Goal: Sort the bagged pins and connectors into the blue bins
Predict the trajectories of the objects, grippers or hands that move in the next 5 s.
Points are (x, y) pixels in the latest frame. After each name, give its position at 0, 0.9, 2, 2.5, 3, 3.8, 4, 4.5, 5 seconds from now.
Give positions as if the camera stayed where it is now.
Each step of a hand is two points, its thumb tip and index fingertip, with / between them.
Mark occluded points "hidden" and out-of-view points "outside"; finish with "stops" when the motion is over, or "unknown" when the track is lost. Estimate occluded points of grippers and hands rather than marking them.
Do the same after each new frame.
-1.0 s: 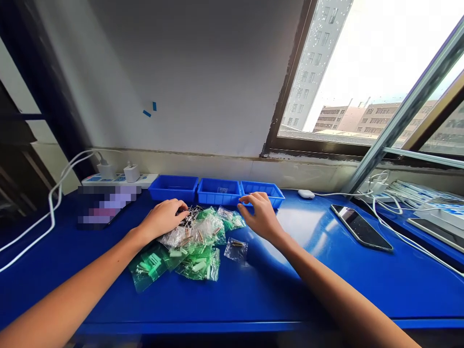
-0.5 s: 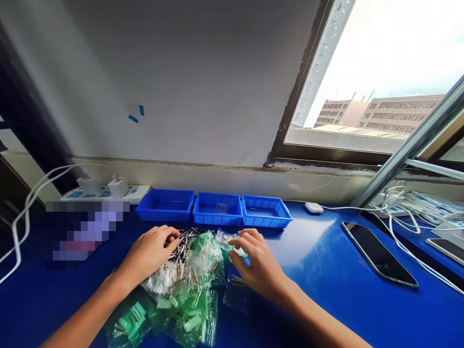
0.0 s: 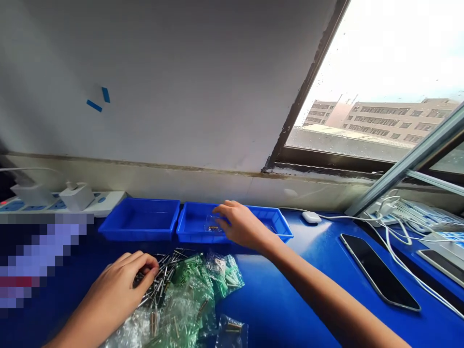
small clear bag of pins: (215, 225) (211, 227) (214, 235) stops
metal pin: hidden hidden hidden (199, 293) (200, 308) (259, 221) hidden hidden hidden
left hand: (158, 268)/(155, 276) (158, 269)/(154, 278) (166, 264)/(164, 271) (196, 298)/(202, 309) (197, 304)/(198, 309) (188, 297)/(196, 287) (191, 301)/(201, 296) (188, 304)/(200, 303) (189, 306)/(200, 306)
right hand: (219, 221)/(214, 218) (219, 229)/(210, 234) (228, 245)/(227, 254) (208, 308)/(201, 300) (208, 307)/(205, 315) (268, 224)/(267, 218) (222, 245)/(224, 238) (199, 250)/(208, 244) (193, 252)/(197, 238)

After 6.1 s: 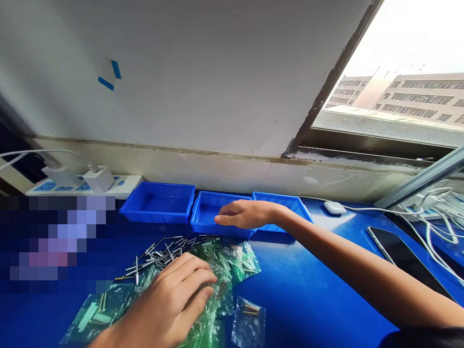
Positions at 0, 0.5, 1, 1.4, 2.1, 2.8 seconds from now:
left hand: (207, 287)/(217, 288) (205, 283)/(214, 285) (208, 253)/(200, 246) (202, 259)/(196, 248) (209, 263)/(200, 254) (232, 324)/(223, 313)
right hand: (214, 219)/(217, 225) (212, 228)/(215, 229) (266, 253)/(259, 251) (253, 287)/(249, 291) (247, 297)/(242, 298) (262, 327)/(242, 335)

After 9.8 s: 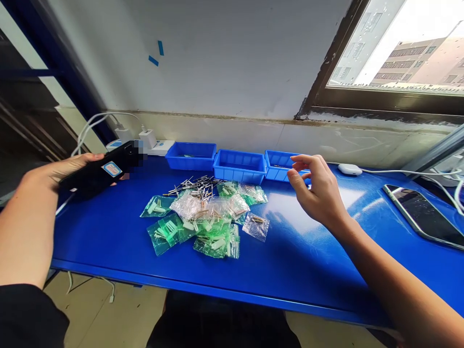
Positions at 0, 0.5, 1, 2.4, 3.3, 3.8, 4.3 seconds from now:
metal pin: hidden hidden hidden (243, 201) (286, 168) (283, 169) (280, 169)
left hand: (111, 154)/(104, 162) (139, 162)/(116, 146) (202, 180)/(201, 181) (233, 203)/(231, 207) (137, 160)/(118, 148) (120, 164)/(119, 161) (113, 159)/(118, 152)
right hand: (290, 173)/(289, 162) (286, 175)/(285, 164) (260, 196)/(257, 182) (251, 203)/(250, 206) (292, 170)/(296, 168) (287, 176)/(289, 169) (284, 177)/(285, 171)

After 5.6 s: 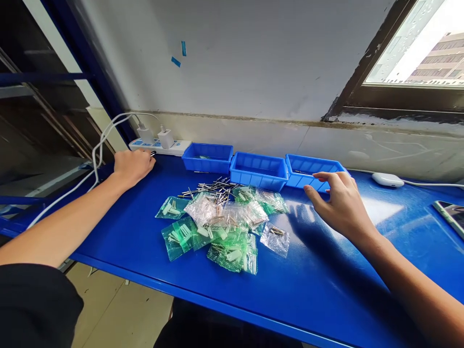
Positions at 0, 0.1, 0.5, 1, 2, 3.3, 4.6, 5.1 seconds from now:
black smartphone: (145, 157) (146, 156) (135, 166) (117, 172) stops
left hand: (155, 159)/(145, 161) (155, 159)/(145, 162) (161, 159)/(143, 161) (209, 188)/(207, 186) (265, 214)/(264, 217) (216, 182)/(219, 183) (239, 184)/(229, 185) (219, 184)/(217, 190)
right hand: (306, 187)/(309, 178) (306, 188)/(309, 178) (305, 188)/(308, 178) (292, 196)/(290, 187) (274, 214)/(272, 215) (287, 202)/(288, 180) (320, 179)/(312, 185) (284, 202)/(282, 187)

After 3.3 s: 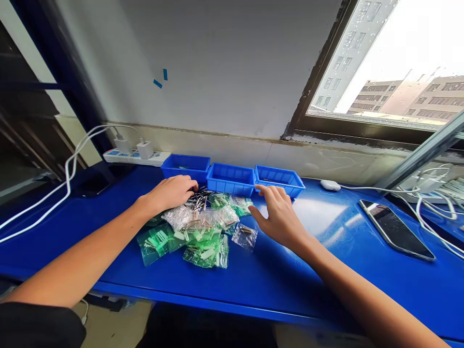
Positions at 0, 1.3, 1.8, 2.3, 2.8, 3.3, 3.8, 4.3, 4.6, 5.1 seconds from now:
metal pin: hidden hidden hidden (228, 207) (260, 189) hidden hidden hidden hidden hidden
metal pin: hidden hidden hidden hidden hidden hidden (218, 200) (251, 182) hidden hidden
left hand: (194, 191)/(197, 192) (213, 191)/(205, 193) (196, 193)/(195, 197) (223, 206)/(216, 215) (214, 195)/(213, 200) (201, 200)/(201, 201) (212, 205)/(210, 206) (213, 206)/(210, 205) (210, 204)/(207, 208) (213, 204)/(212, 206)
right hand: (253, 205)/(254, 187) (275, 185)/(271, 190) (250, 205)/(248, 193) (240, 215)/(237, 214) (264, 191)/(263, 196) (251, 202)/(249, 192) (228, 205)/(226, 204) (261, 182)/(258, 188) (267, 182)/(270, 177) (235, 208)/(233, 202)

